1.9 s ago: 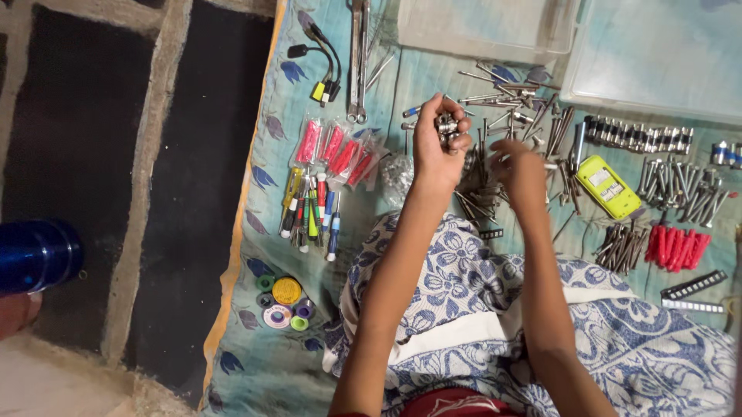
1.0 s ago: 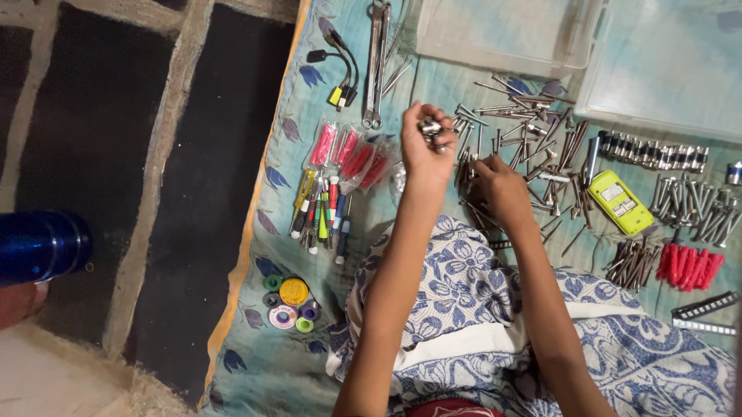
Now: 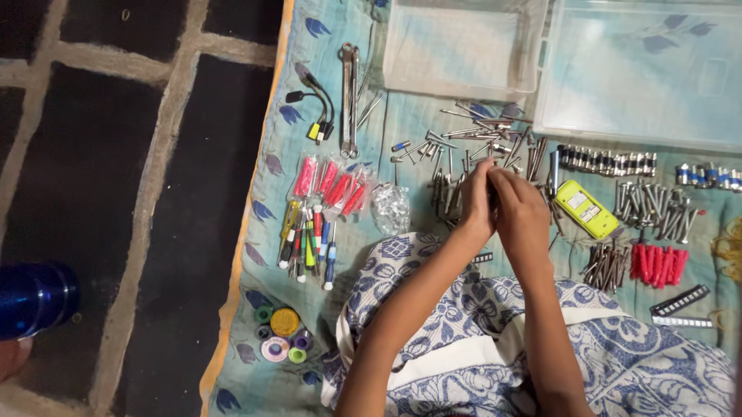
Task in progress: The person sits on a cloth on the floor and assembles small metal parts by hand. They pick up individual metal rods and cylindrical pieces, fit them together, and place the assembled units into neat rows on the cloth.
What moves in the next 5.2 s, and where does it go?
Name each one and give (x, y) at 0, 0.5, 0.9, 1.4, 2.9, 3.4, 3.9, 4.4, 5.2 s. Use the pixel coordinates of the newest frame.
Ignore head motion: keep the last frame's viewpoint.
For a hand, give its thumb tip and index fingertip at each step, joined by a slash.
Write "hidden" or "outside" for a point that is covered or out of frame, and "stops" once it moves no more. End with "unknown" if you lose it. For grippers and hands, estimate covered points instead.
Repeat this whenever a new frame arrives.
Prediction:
bunch of small silver cylindrical connectors: (471, 175) (473, 174) (496, 185) (533, 208) (518, 229) (667, 211) outside outside outside
left hand: (484, 160)/(493, 173) (460, 149)/(467, 163) (490, 160)/(498, 171) (540, 168)/(544, 184) (523, 202)/(524, 216) (693, 207)/(685, 206) outside outside outside
right hand: (499, 195)/(494, 172) (514, 123)/(523, 123) (517, 134)/(524, 135) (541, 199)/(548, 178) (538, 251)/(523, 239) (682, 205)/(666, 195) outside outside outside

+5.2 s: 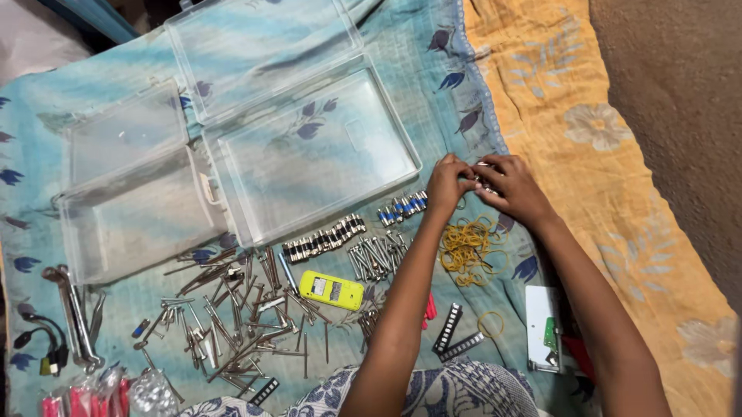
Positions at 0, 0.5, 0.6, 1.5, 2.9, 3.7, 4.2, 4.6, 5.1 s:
left hand: (478, 187)/(470, 177) (482, 185)/(471, 179) (484, 185)/(475, 179) (475, 181)/(467, 181) (474, 191)/(470, 172) (469, 182)/(465, 164) (469, 182)/(470, 163) stops
right hand: (479, 196)/(477, 168) (492, 179)/(486, 160) (499, 180)/(486, 164) (489, 178)/(492, 169) (492, 182)/(484, 166) (482, 178)/(476, 162) (491, 174)/(484, 161) (483, 178)/(482, 165) (482, 168)/(479, 149)

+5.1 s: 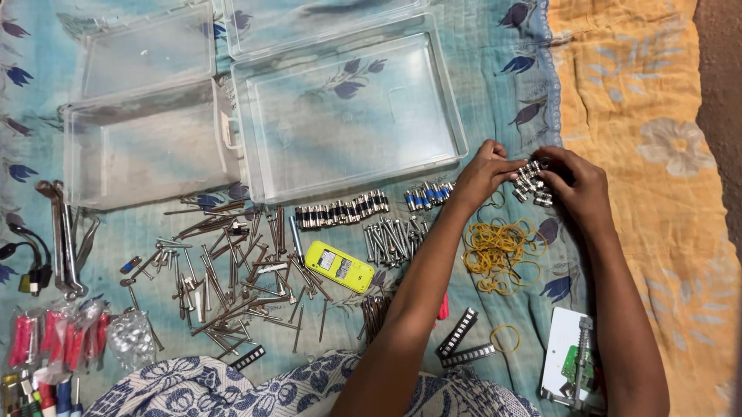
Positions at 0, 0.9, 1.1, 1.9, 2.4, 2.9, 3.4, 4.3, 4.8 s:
left hand: (519, 179)/(528, 163) (515, 167)/(521, 158) (516, 166)/(522, 158) (514, 166)/(521, 158) (513, 168)/(519, 160) stops
right hand: (541, 173)/(542, 152) (569, 182)/(571, 167) (564, 182)/(566, 169) (545, 185)/(559, 180) (539, 186)/(551, 183) (550, 164)/(555, 161) (553, 192)/(563, 189) (558, 182)/(562, 175) (553, 186)/(558, 177)

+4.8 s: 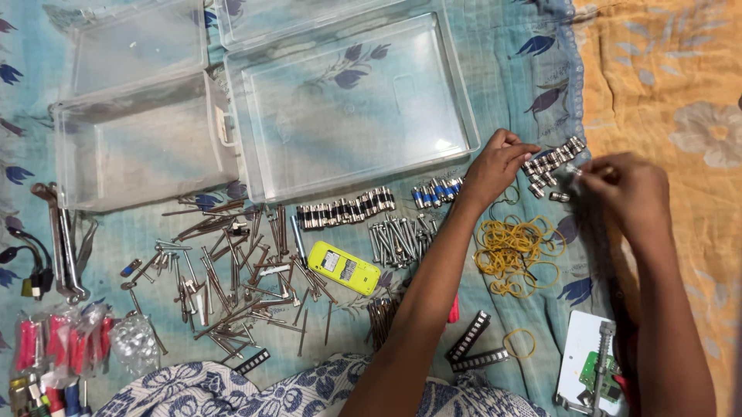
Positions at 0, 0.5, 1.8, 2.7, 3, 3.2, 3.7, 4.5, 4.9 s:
right hand: (582, 177)/(588, 166) (570, 163)/(583, 156) (562, 181)/(572, 176) (548, 168)/(563, 170) (548, 174)/(564, 173) (547, 196)/(559, 192) (547, 182)/(561, 177) (544, 189)/(560, 186) (538, 176)/(556, 180)

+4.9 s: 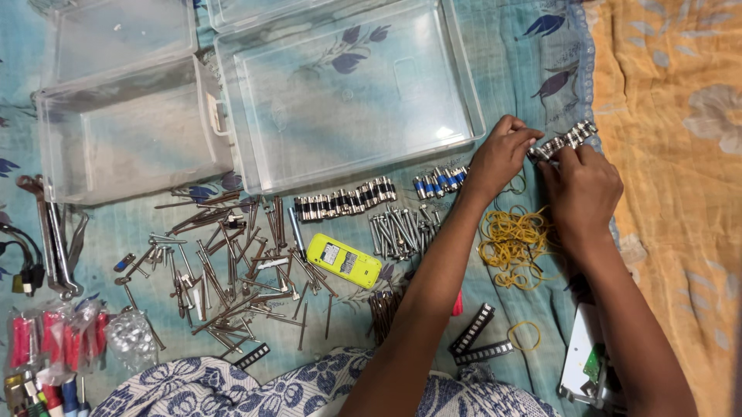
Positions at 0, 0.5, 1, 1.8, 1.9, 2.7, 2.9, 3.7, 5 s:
left hand: (532, 143)/(540, 134) (532, 143)/(540, 134) (526, 150)/(529, 139) (537, 145)/(537, 136) (540, 142)/(540, 134) (548, 145)/(543, 132) (552, 141)/(547, 132) (517, 168)/(534, 134) (558, 172)/(554, 127)
right hand: (542, 164)/(560, 168) (531, 169)/(542, 154) (536, 174)/(552, 172) (551, 160)/(569, 167) (552, 158)/(570, 163) (552, 158)/(568, 160) (553, 158)/(569, 160) (553, 158)/(567, 150) (613, 137)/(611, 105)

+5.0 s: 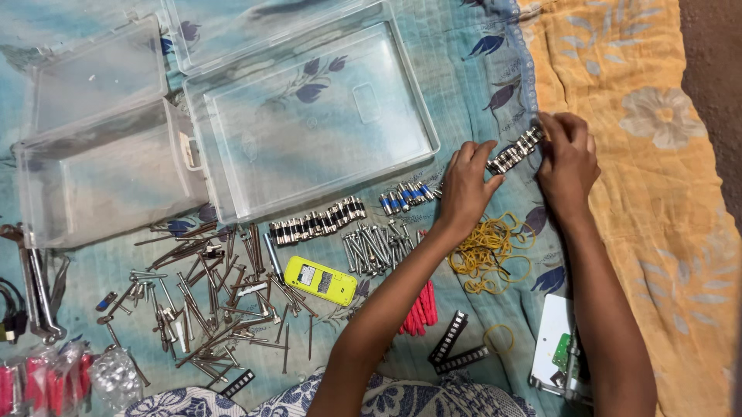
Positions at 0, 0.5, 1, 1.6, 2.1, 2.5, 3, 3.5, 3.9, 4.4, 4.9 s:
left hand: (503, 179)/(493, 140) (505, 133)/(525, 119) (508, 152)/(535, 133) (509, 139)/(520, 115) (504, 136)/(518, 119) (504, 137)/(525, 120) (500, 139)/(521, 122) (501, 145)/(524, 130) (503, 142)/(527, 124) (506, 147)/(538, 125) (505, 146)/(535, 124)
right hand: (547, 145)/(540, 118) (542, 149)/(543, 125) (546, 150)/(542, 124) (538, 143)/(535, 124) (538, 145)/(528, 127) (548, 149)/(532, 121) (553, 143)/(542, 119) (557, 158)/(534, 131) (553, 146)/(549, 128) (546, 152)/(550, 130) (548, 146)/(545, 134)

